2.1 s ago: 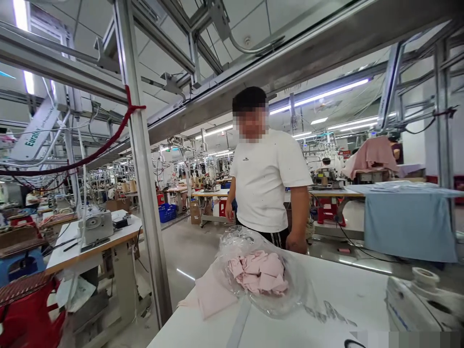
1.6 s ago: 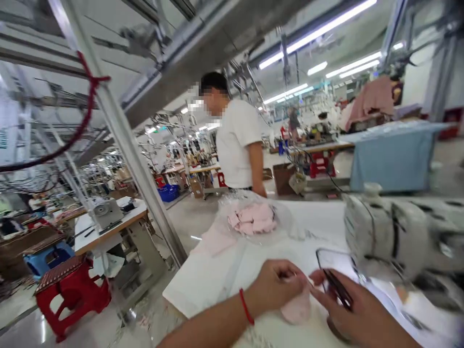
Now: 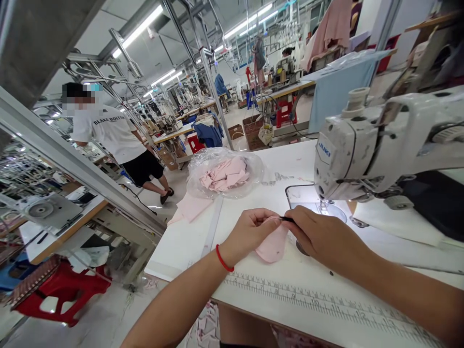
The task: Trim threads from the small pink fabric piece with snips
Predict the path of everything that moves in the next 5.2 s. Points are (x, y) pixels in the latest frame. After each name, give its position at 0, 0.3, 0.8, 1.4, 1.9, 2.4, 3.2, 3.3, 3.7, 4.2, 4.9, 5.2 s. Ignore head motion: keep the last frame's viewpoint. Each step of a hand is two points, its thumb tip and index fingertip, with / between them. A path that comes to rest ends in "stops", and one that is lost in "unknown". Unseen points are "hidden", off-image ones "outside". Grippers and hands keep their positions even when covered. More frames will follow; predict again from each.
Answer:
small pink fabric piece with cartoon eyes: (272, 243) (272, 234) (272, 225) (275, 226) (276, 232) (277, 228) (281, 233) (281, 233) (284, 232) (284, 231) (279, 225) (278, 224)
black thread snips: (291, 221) (304, 220) (310, 217) (312, 229) (307, 237) (306, 232) (311, 236) (313, 238) (314, 248) (310, 247) (302, 236) (299, 234)
left hand: (289, 219)/(282, 223) (279, 210)/(277, 216) (272, 204)/(265, 211) (264, 207)/(266, 205) (290, 260)/(291, 231) (282, 233)/(279, 233) (287, 234)/(286, 233) (289, 234)/(288, 231) (291, 236)/(285, 235) (287, 234)/(287, 233) (279, 227)/(282, 233) (277, 225)/(283, 231)
right hand: (285, 220)/(289, 227) (285, 214)/(284, 221) (283, 221)/(294, 226) (290, 226)/(290, 229) (291, 240)/(285, 244) (290, 233)/(290, 240) (295, 234)/(290, 233) (296, 234)/(291, 233) (304, 233)/(291, 237) (307, 231)/(292, 235) (295, 237)/(299, 242) (295, 237)/(300, 243)

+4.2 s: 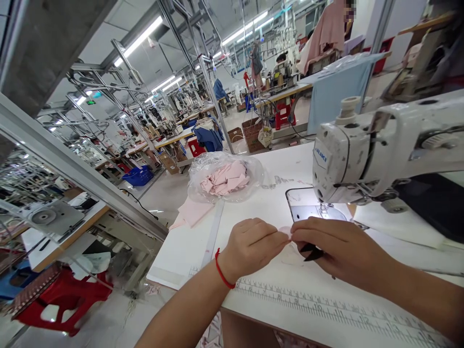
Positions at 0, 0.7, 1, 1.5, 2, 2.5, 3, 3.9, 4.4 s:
small pink fabric piece with cartoon eyes: (284, 235) (280, 229) (279, 228) (281, 234) (283, 242) (276, 235) (276, 238) (274, 237) (275, 233)
black thread snips: (310, 251) (302, 240) (300, 238) (303, 242) (314, 246) (312, 236) (312, 246) (312, 234) (313, 233)
left hand: (288, 238)/(287, 238) (280, 231)/(282, 237) (278, 230)/(283, 236) (286, 236)/(286, 239) (291, 239)/(289, 243) (291, 234)/(288, 231) (288, 235)/(289, 238) (285, 239)/(287, 241) (286, 233)/(283, 234)
right hand: (307, 235)/(293, 239) (296, 241)/(299, 246) (296, 242)/(301, 247) (294, 242)/(299, 252) (288, 239)/(305, 257) (292, 234)/(290, 242) (299, 238)/(292, 239) (285, 232)/(293, 243) (288, 228)/(297, 238)

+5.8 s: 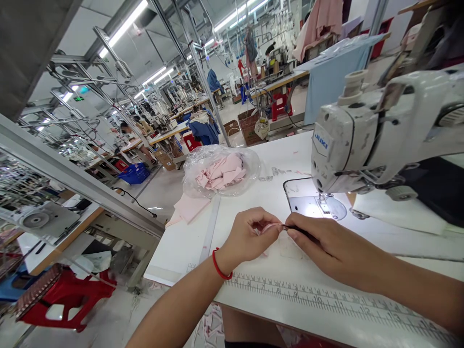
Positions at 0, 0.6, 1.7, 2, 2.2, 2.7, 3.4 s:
small pink fabric piece with cartoon eyes: (273, 227) (280, 233) (275, 236) (284, 232) (283, 233) (281, 229) hidden
black thread snips: (300, 231) (311, 215) (311, 213) (316, 208) (312, 210) (305, 209) hidden
left hand: (290, 228)/(281, 230) (284, 220)/(280, 212) (278, 212)/(273, 218) (283, 222)/(276, 219) (279, 222)/(272, 220) (274, 208)/(270, 212) unknown
right hand: (286, 227)/(291, 242) (282, 220)/(289, 225) (281, 219)/(288, 226) (285, 217)/(292, 219) (286, 220)/(292, 220) (283, 209)/(293, 222) unknown

